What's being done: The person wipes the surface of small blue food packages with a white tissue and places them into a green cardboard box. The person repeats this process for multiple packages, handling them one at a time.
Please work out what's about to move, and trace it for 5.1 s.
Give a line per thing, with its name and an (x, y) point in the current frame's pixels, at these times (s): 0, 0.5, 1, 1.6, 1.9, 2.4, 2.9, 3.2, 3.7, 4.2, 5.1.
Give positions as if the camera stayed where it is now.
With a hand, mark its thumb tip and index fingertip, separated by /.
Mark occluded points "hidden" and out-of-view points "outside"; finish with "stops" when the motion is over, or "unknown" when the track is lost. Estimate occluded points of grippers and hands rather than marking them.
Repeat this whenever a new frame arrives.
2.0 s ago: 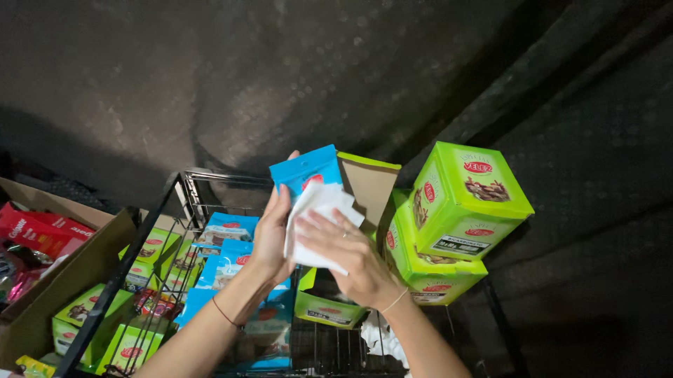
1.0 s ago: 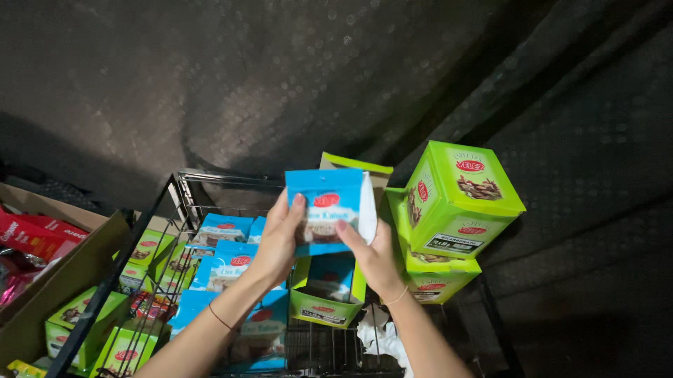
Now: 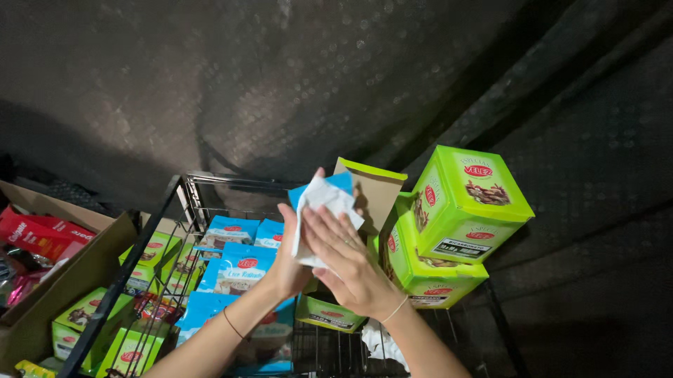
white tissue: (324, 215) (331, 208) (317, 221) (316, 236) (344, 212) (341, 230) (382, 229) (391, 228) (385, 211) (369, 216) (373, 214)
blue food packet: (319, 210) (326, 215) (303, 195) (301, 193) (303, 201) (333, 213) (340, 208) (337, 210) (347, 245) (347, 279) (344, 275)
left hand: (283, 208)/(323, 176) (301, 210)/(349, 207) (276, 197)/(292, 166) (272, 195)/(323, 198) (264, 178)/(323, 178) (322, 223)/(327, 180) (329, 215)/(315, 186) (323, 211)/(307, 193) (332, 242)/(348, 232) (322, 280)/(362, 263) (322, 229)/(331, 227)
right hand: (314, 270)/(305, 230) (313, 274)/(308, 218) (310, 273)/(300, 235) (295, 296)/(297, 255) (315, 255)/(322, 221) (324, 246)/(326, 223) (348, 232)/(365, 233) (374, 222)/(383, 225) (398, 220)/(403, 231) (380, 223)/(382, 231) (390, 219)/(386, 230)

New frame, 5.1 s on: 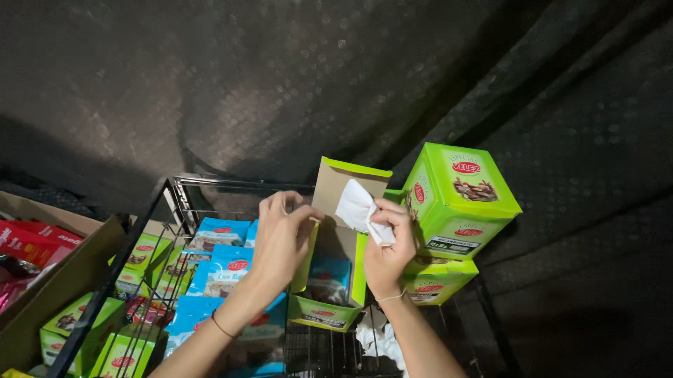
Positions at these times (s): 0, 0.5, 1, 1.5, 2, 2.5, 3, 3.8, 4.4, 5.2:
white tissue: (362, 211) (356, 212) (352, 211) (351, 212) (351, 213) (344, 213) (376, 225) (342, 205) (338, 204) (351, 195)
blue food packet: (230, 272) (230, 272) (230, 272) (237, 266) (249, 255) (304, 222) (337, 201) (322, 202) (318, 205) (315, 211)
left hand: (312, 227)/(321, 225) (303, 230)/(312, 210) (290, 207)/(290, 198) (246, 251)/(252, 240) (253, 243)/(250, 240) (310, 198)/(313, 198) (331, 194)/(319, 167) (301, 197)/(335, 195) (288, 182)/(347, 182) (323, 180)/(333, 177)
right hand: (379, 216)/(374, 227) (371, 219)/(370, 228) (368, 222)/(369, 229) (368, 222)/(368, 228) (369, 221)/(368, 228) (359, 225)/(357, 224) (355, 214)/(374, 219) (343, 238)/(311, 210) (320, 244)/(312, 207) (331, 229)/(329, 189)

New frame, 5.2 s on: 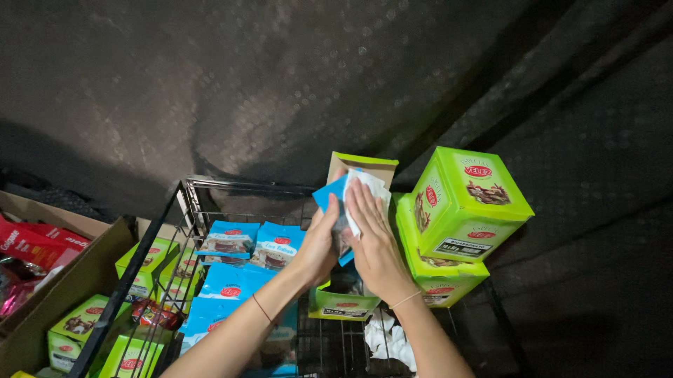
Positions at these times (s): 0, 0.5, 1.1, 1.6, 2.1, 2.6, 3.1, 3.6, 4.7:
white tissue: (366, 200) (366, 208) (360, 224) (371, 217) (383, 230) (377, 221) (347, 217) (352, 212) (349, 233)
blue food packet: (339, 215) (331, 205) (328, 200) (334, 201) (343, 211) (362, 198) (340, 204) (348, 209) (334, 196)
left hand: (340, 184)/(346, 181) (304, 184)/(353, 191) (299, 183)/(347, 187) (305, 186)/(349, 191) (323, 192)/(336, 203) (357, 212)/(349, 176) (305, 194)/(350, 206) (307, 197)/(357, 177) (295, 183)/(344, 172)
right hand: (347, 233)/(345, 193) (369, 234)/(343, 203) (370, 259)/(341, 247) (384, 234)/(355, 235) (359, 219)/(361, 213) (368, 230)/(372, 202) (318, 276)/(318, 221) (329, 294)/(323, 216) (335, 261)/(321, 248)

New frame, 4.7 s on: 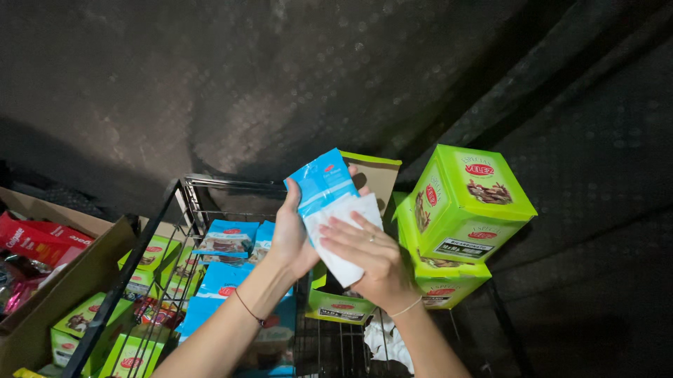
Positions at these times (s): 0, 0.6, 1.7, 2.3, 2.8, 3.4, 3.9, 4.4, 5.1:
white tissue: (345, 234) (351, 213) (400, 240) (360, 273) (367, 258) (359, 244) (365, 243) (389, 218) (351, 204)
blue food packet: (327, 196) (331, 199) (367, 226) (347, 269) (351, 278) stops
blue food packet: (227, 238) (227, 238) (227, 238) (227, 238) (227, 238) (233, 242) (251, 229) (326, 228) (334, 230)
left hand: (291, 183)/(341, 171) (299, 203)/(334, 179) (334, 200)/(327, 189) (318, 215)/(334, 201) (319, 212)/(334, 201) (227, 225)/(221, 218) (225, 213)/(228, 208) (331, 221)/(321, 221) (323, 194)/(350, 195)
right hand: (331, 262)/(316, 249) (347, 241)/(344, 205) (381, 223)/(387, 199) (346, 270)/(336, 263) (366, 238)/(356, 232) (359, 227)/(360, 218) (367, 230)/(372, 209) (386, 222)/(386, 211) (356, 238)/(341, 202)

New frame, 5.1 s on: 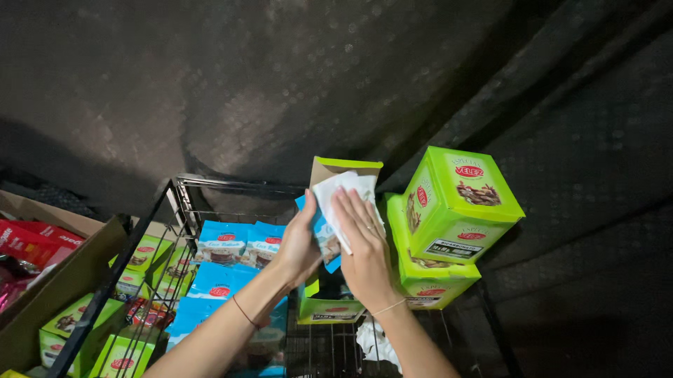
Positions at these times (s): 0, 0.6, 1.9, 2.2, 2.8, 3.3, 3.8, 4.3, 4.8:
white tissue: (343, 204) (348, 202) (326, 212) (331, 210) (346, 215) (370, 231) (346, 223) (344, 206) (348, 204)
blue food packet: (324, 229) (328, 233) (315, 196) (307, 196) (307, 197) (330, 208) (332, 201) (320, 205) (332, 212)
left hand: (315, 194)/(342, 195) (307, 198)/(341, 198) (285, 186)/(336, 192) (274, 175)/(334, 177) (277, 183)/(329, 175) (311, 187)/(322, 207) (324, 208)/(328, 179) (283, 195)/(340, 192) (321, 206)/(350, 194)
right hand: (347, 238)/(332, 202) (329, 238)/(332, 198) (320, 254)/(309, 217) (324, 248)/(315, 218) (341, 233)/(334, 226) (337, 230)/(339, 214) (340, 243)/(341, 211) (316, 268)/(326, 203) (315, 281)/(329, 203)

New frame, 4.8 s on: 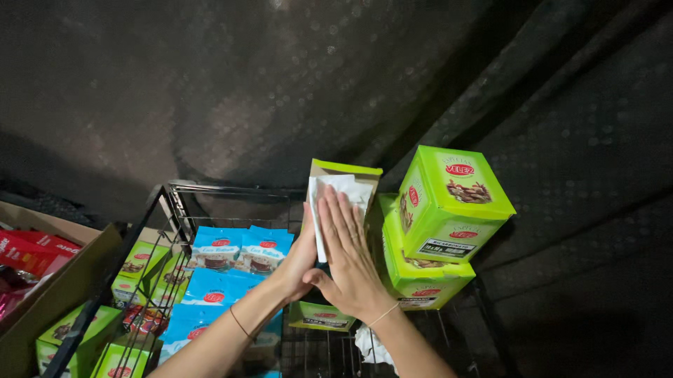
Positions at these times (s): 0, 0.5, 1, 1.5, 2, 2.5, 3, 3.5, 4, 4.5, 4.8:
white tissue: (336, 207) (338, 224) (384, 218) (387, 214) (388, 207) (346, 227) (337, 240) (338, 271) (339, 223) (337, 226) (332, 229)
blue food packet: (321, 215) (327, 211) (338, 216) (335, 215) (353, 222) (335, 261) (327, 272) (327, 285) (324, 279) stops
left hand: (311, 209)/(341, 196) (323, 209)/(331, 180) (334, 214)/(318, 178) (328, 209)/(311, 174) (327, 208)/(315, 181) (287, 189)/(292, 179) (320, 228)/(331, 209) (307, 228)/(321, 212) (285, 203)/(296, 205) (263, 253)/(255, 216) (269, 257)/(253, 224)
right hand: (304, 285)/(318, 206) (327, 241)/(321, 236) (345, 223)/(364, 210) (347, 221)/(373, 203) (365, 216)/(378, 205) (349, 247)/(335, 221) (339, 253)/(324, 239) (339, 255)/(337, 267) (369, 222)/(356, 206) (370, 226)/(346, 232) (361, 231)/(335, 222)

